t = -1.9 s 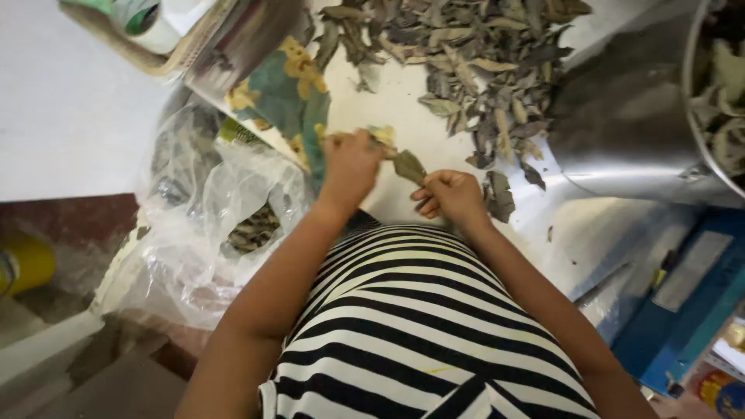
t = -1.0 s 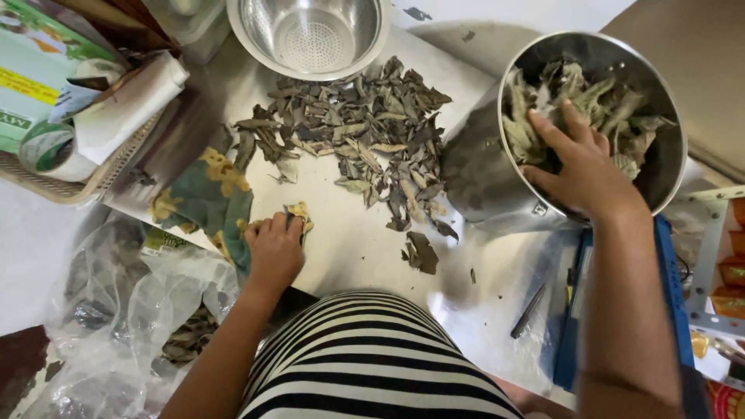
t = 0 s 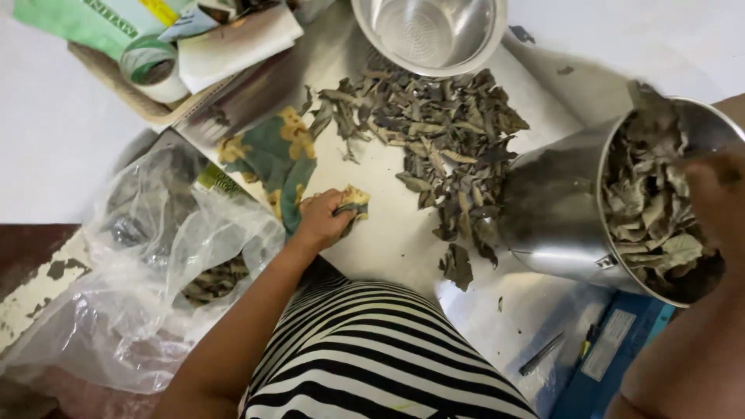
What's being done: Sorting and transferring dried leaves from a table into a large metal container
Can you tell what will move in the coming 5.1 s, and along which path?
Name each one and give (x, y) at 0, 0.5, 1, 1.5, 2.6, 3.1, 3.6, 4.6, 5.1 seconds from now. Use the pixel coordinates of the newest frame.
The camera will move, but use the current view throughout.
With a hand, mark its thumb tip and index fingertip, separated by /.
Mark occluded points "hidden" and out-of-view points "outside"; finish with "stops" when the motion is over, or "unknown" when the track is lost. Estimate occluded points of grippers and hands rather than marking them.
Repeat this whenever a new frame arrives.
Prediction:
small curled dried leaf: hidden (715, 180) (368, 159) (392, 188) (395, 228) (405, 234) (388, 249) (393, 239) (395, 235)
left hand: (355, 210)/(350, 208) (353, 221)/(345, 220) (365, 229)/(361, 219) (370, 225)/(364, 221) (390, 219)/(388, 217) (387, 220)/(384, 223) (390, 237)/(385, 224) (386, 240)/(383, 234) (379, 229)/(382, 230)
right hand: (697, 165)/(700, 165) (683, 160)/(683, 154) (362, 162)/(358, 153) (387, 195)/(389, 188) (387, 242)/(399, 237) (406, 248)/(407, 239) (395, 260)/(392, 247) (396, 239)/(396, 238) (400, 244)/(397, 238)

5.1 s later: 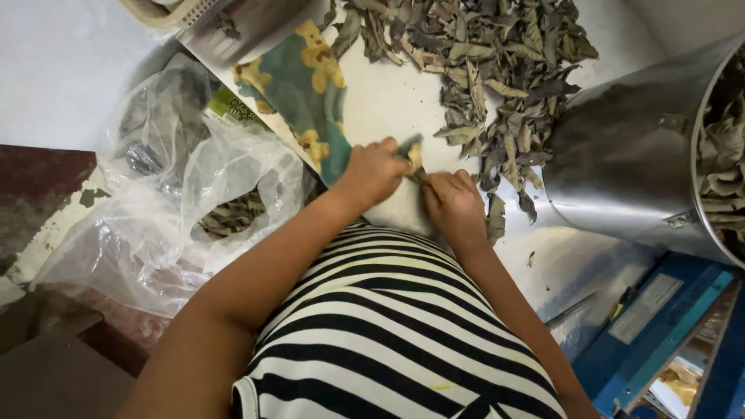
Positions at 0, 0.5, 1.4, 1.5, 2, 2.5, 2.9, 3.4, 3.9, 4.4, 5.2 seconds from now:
green cloth with yellow pattern: (303, 99) (303, 103) (300, 98) (298, 91) (305, 95) (308, 107) (324, 101) (346, 97) (311, 90) (311, 97) (307, 100)
small curled dried leaf: (420, 178) (417, 175) (410, 170) (414, 173) (423, 172) (410, 179) (443, 176) (455, 162) (424, 175) (421, 188) (404, 174)
left hand: (402, 172)/(406, 173) (405, 177)/(408, 184) (384, 155)/(396, 142) (372, 142)/(384, 127) (402, 150)/(401, 144) (417, 161)/(412, 157) (422, 146)/(413, 151) (421, 156)/(421, 159) (396, 134)/(391, 139) (407, 193)/(425, 148) (410, 157)/(403, 134)
right hand: (425, 189)/(422, 182) (425, 186)/(427, 188) (422, 191)/(426, 189) (422, 190)/(427, 189) (427, 194)/(422, 185) (417, 186)/(416, 185) (445, 182)/(433, 177) (455, 179)/(463, 170) (440, 172)/(427, 166) (432, 177)/(411, 181) (410, 190)/(417, 166)

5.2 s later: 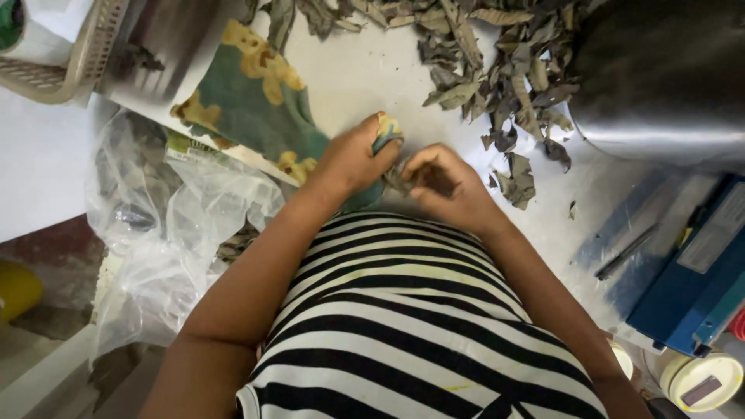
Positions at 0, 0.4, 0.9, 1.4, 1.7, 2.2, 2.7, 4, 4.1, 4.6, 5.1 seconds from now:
green cloth with yellow pattern: (265, 114) (264, 113) (260, 110) (256, 110) (253, 108) (253, 111) (260, 114) (253, 108) stops
small curled dried leaf: (397, 177) (400, 162) (397, 141) (404, 141) (406, 140) (408, 139) (417, 117) outside outside outside hidden
gray-green dried leaf: (453, 95) (453, 95) (453, 95) (453, 95) (453, 95) (453, 95) (453, 95) (453, 95) (453, 95) (453, 95) (493, 117)
left hand: (401, 142)/(386, 113) (397, 141)/(381, 116) (392, 130)/(363, 99) (395, 156)/(396, 159) (397, 151)/(397, 160) (380, 137)/(377, 141) (409, 168)/(407, 173) (373, 126)/(372, 104) stops
right hand: (408, 194)/(409, 163) (400, 169)/(410, 150) (413, 157)/(420, 153) (416, 154)/(420, 153) (417, 155)/(422, 153) (426, 162)/(425, 146) (431, 156)/(426, 149) outside outside (456, 125)/(442, 95) (491, 131)/(502, 128)

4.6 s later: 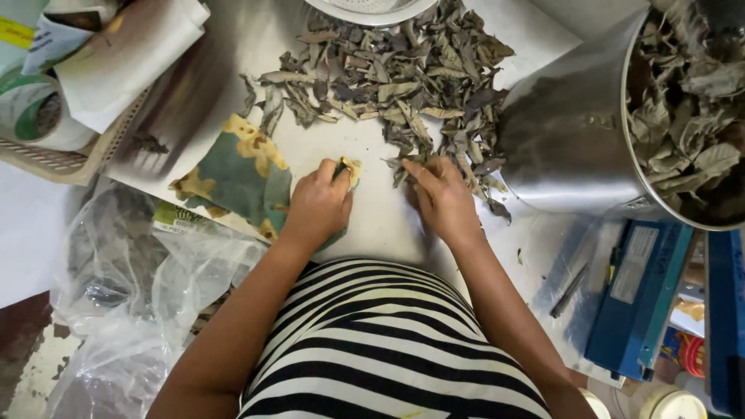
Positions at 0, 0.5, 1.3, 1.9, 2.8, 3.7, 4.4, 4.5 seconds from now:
green cloth with yellow pattern: (247, 180) (243, 179) (265, 186) (255, 185) (259, 184) stops
gray-green dried leaf: (399, 170) (443, 181) (412, 220) (382, 196) (372, 198) (376, 194) (376, 214) (377, 213)
left hand: (350, 194)/(350, 171) (350, 194)/(349, 172) (388, 226)/(381, 196) (355, 206)/(348, 182) (368, 227)/(370, 224) (369, 228)/(376, 231) (356, 238)/(358, 240) (356, 237)/(359, 238)
right hand: (417, 188)/(404, 166) (444, 191)/(452, 188) (407, 229)/(420, 217) (403, 211)/(406, 208) (386, 243)/(376, 223) (387, 246)/(384, 235) (384, 222)/(389, 210) (382, 227)/(387, 209)

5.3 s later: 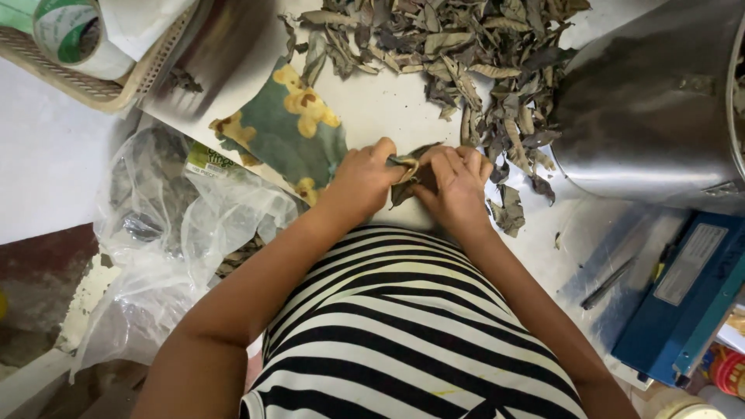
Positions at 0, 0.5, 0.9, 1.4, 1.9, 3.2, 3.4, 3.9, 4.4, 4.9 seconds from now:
gray-green dried leaf: (414, 173) (415, 175) (415, 173) (414, 177) (433, 177) (397, 178) (420, 178) (394, 156) (402, 164) (416, 174)
left hand: (391, 176)/(397, 178) (401, 162)/(408, 165) (386, 187)/(391, 192) (397, 161)/(399, 134) (374, 160)/(357, 140) (388, 164)/(382, 130) (403, 188)/(406, 174) (395, 172)/(391, 173) (382, 159)/(383, 158) (398, 165)/(391, 165)
right hand: (414, 193)/(422, 167) (414, 192)/(426, 172) (416, 190)/(420, 160) (430, 188)/(423, 167) (450, 176)/(450, 172) (400, 205)/(396, 183) (400, 204)/(406, 193) (401, 202)/(404, 178) (406, 203)/(401, 174) (416, 210)/(411, 182)

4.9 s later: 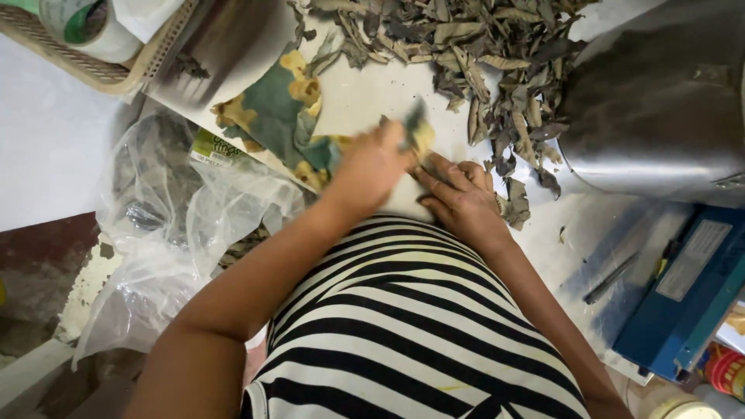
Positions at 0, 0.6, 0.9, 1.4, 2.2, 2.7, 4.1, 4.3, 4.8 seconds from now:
green cloth with yellow pattern: (283, 121) (282, 123) (284, 124) (283, 122) (280, 118) (272, 116) (273, 117) (272, 118) (299, 123)
gray-green dried leaf: (424, 165) (419, 164) (404, 137) (418, 158) (428, 161) (423, 169) hidden hidden hidden
long tan rolled dried leaf: (523, 137) (523, 137) (523, 137) (523, 137) (523, 137) (523, 137) (547, 141) (503, 156) (438, 150)
left hand: (406, 154)/(399, 154) (405, 156)/(421, 128) (429, 175)/(430, 175) (442, 159)/(423, 157) (442, 154)/(431, 149) (375, 133)/(387, 121) (381, 133)/(393, 119) (397, 132)/(410, 118) (448, 152)/(437, 137)
right hand: (423, 202)/(418, 173) (422, 201)/(415, 171) (425, 206)/(428, 189) (425, 203)/(421, 182) (427, 196)/(419, 179) (453, 189)/(441, 190) (546, 170)/(551, 157) (502, 187)/(501, 173) (437, 187)/(442, 181)

